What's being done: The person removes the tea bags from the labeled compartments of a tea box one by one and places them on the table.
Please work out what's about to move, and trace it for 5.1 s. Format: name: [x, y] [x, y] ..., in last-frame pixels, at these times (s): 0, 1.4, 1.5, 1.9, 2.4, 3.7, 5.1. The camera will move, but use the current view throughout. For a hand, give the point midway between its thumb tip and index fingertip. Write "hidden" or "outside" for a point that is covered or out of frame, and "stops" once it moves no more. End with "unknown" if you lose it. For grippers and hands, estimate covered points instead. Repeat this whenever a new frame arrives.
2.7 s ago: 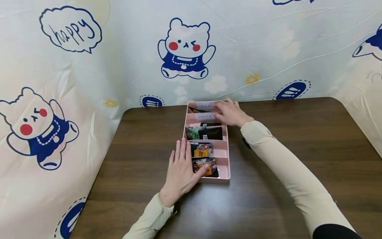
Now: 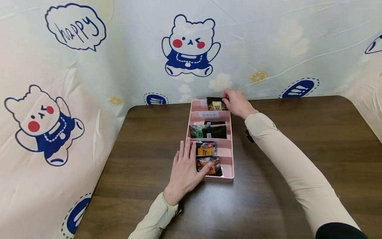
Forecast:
black tea bag with pale yellow label: [217, 105] [234, 95] [237, 95] [245, 99] [248, 113] [246, 118] [241, 124]
right hand: [218, 99] [237, 87] [240, 88] [249, 92] [250, 104] [248, 110] [215, 107]

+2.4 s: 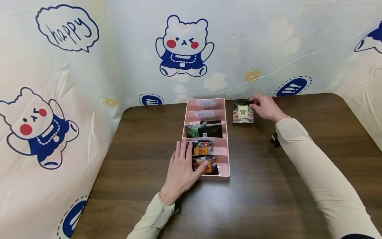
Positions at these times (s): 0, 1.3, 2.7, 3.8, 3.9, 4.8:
black tea bag with pale yellow label: [243, 112] [240, 117] [238, 121] stops
right hand: [245, 103] [242, 109] [210, 107] [206, 113] [206, 113] [197, 111]

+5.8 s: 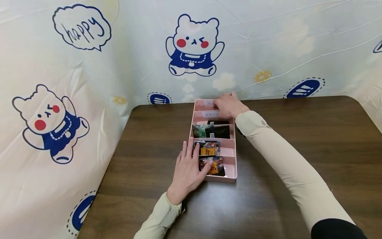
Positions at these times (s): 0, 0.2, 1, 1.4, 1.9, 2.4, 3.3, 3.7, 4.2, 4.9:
black tea bag with red label: hidden [216, 105] [221, 102] [222, 97] [238, 91] [256, 95] [276, 111] [280, 118] [281, 121] [282, 122]
right hand: [210, 109] [214, 104] [222, 99] [224, 93] [242, 89] [262, 95] [281, 112] [288, 122] [286, 127] [290, 123]

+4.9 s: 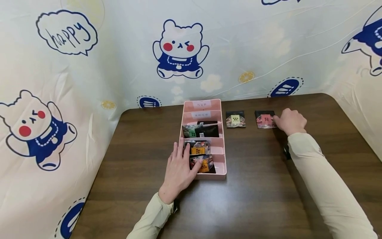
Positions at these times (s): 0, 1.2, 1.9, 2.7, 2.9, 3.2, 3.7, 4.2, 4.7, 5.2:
black tea bag with white label: [207, 122] [207, 122] [201, 123] [200, 123] [200, 123] [200, 123] [204, 119] [206, 118] [206, 111] [225, 102]
right hand: [273, 120] [202, 124] [197, 125] [191, 125] [192, 124] [195, 122] [197, 117] [202, 116] [207, 109] [228, 101]

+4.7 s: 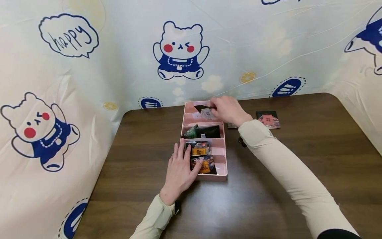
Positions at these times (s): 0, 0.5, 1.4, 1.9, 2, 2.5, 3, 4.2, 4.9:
black tea bag with white label: [206, 112] [225, 103] [266, 106] [290, 110] [294, 113] [298, 117] [297, 116] [298, 119] [298, 119]
right hand: [207, 109] [228, 102] [270, 104] [293, 103] [296, 103] [300, 107] [301, 107] [307, 110] [253, 103]

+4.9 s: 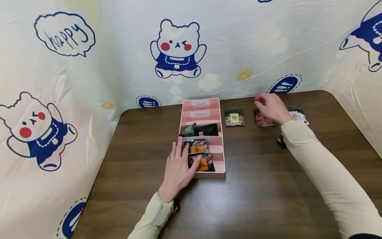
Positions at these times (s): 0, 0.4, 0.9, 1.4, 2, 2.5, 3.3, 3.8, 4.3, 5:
black tea bag with green label: [190, 131] [190, 131] [189, 130] [189, 131] [189, 130] [189, 122] [206, 109] [229, 110] [236, 121] [237, 136]
right hand: [250, 101] [204, 117] [186, 124] [186, 127] [186, 126] [187, 118] [206, 104] [228, 103] [235, 114] [235, 127]

